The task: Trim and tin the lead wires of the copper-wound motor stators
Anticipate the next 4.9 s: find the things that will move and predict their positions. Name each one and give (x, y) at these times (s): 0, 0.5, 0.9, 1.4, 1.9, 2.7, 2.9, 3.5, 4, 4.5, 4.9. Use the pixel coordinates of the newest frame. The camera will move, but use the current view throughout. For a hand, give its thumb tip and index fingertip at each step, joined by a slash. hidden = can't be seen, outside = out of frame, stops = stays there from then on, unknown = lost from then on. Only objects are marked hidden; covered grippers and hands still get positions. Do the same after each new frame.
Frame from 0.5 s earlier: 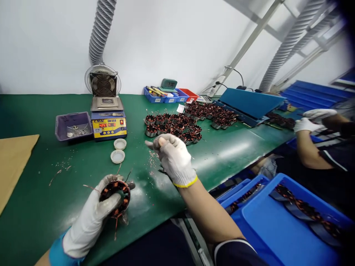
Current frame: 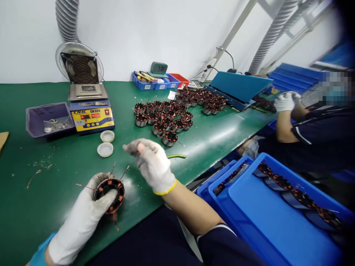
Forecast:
copper-wound motor stator: (109, 196) (115, 206) (117, 202) (119, 205) (116, 201) (101, 205) (110, 212) (111, 215) (112, 218) (113, 218) (110, 223)
green-handled cutting pliers: (174, 157) (174, 157) (174, 157) (174, 157) (172, 161) (171, 165) (170, 163) (157, 198) (155, 200) (155, 200) (157, 197)
left hand: (123, 184)/(112, 176) (127, 194)/(125, 185) (126, 190)/(124, 182) (129, 193)/(129, 186) (117, 189)/(117, 180) (107, 191)/(111, 186) (116, 197)/(120, 190) (119, 199)/(121, 193) (123, 200)/(124, 196) (124, 200)/(126, 196) (121, 204)/(127, 192)
right hand: (132, 150)/(128, 153) (122, 161)/(118, 168) (112, 181)/(114, 184) (118, 166)/(119, 169) (148, 147)/(148, 155) (179, 175)/(178, 165) (177, 169)/(173, 161) (165, 222)/(143, 204) (162, 224)/(145, 209) (162, 223)/(144, 207) (160, 214)/(145, 201)

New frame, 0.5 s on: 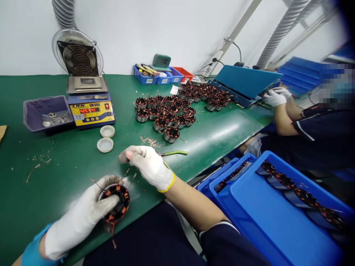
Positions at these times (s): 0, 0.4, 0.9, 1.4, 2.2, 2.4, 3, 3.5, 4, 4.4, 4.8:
copper-wound motor stator: (114, 202) (116, 198) (118, 202) (115, 197) (100, 200) (109, 207) (110, 210) (111, 213) (112, 214) (109, 218) (108, 223)
green-handled cutting pliers: (170, 154) (170, 154) (170, 154) (171, 159) (172, 162) (171, 160) (157, 194) (155, 196) (155, 197) (157, 193) (154, 195)
left hand: (126, 191)/(124, 181) (126, 186)/(124, 178) (128, 190)/(129, 182) (116, 185)/(117, 176) (106, 186)/(110, 182) (116, 193)/(120, 186) (119, 195)/(121, 189) (122, 196)/(123, 191) (124, 196)/(125, 192) (120, 200)/(127, 188) (121, 207)/(130, 190)
right hand: (122, 157)/(117, 164) (111, 177)/(114, 180) (117, 162)/(118, 165) (148, 143)/(148, 151) (179, 172)/(179, 162) (177, 166)/(174, 157) (164, 219)/(143, 200) (161, 220)/(145, 205) (161, 220)/(144, 203) (159, 210)/(144, 197) (161, 217)/(142, 200)

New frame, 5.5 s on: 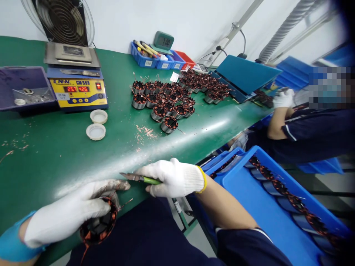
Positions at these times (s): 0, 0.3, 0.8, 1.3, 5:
copper-wound motor stator: (99, 220) (99, 218) (98, 219) (102, 208) (93, 170)
green-handled cutting pliers: (146, 180) (138, 183) (135, 183) (152, 161) (157, 157)
left hand: (111, 204)/(126, 186) (111, 207)/(129, 197) (110, 209)/(125, 203) (113, 191)/(122, 178) (108, 171)/(93, 154)
right hand: (150, 193)/(132, 182) (146, 195)/(127, 177) (143, 194)/(125, 181) (151, 167)/(147, 153) (158, 165)/(158, 149)

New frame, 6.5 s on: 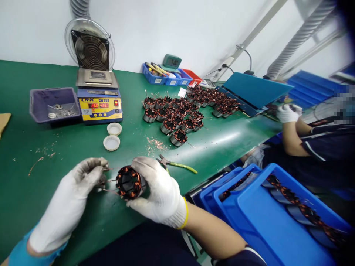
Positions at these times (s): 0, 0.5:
copper-wound motor stator: (130, 183) (130, 138)
right hand: (125, 201)/(128, 163) (129, 150)/(124, 124)

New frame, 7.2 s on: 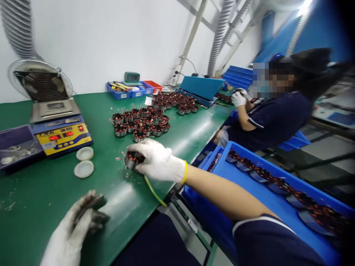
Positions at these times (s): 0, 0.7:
copper-wound motor stator: (135, 159) (72, 225)
right hand: (132, 167)/(125, 151) (73, 201)/(81, 194)

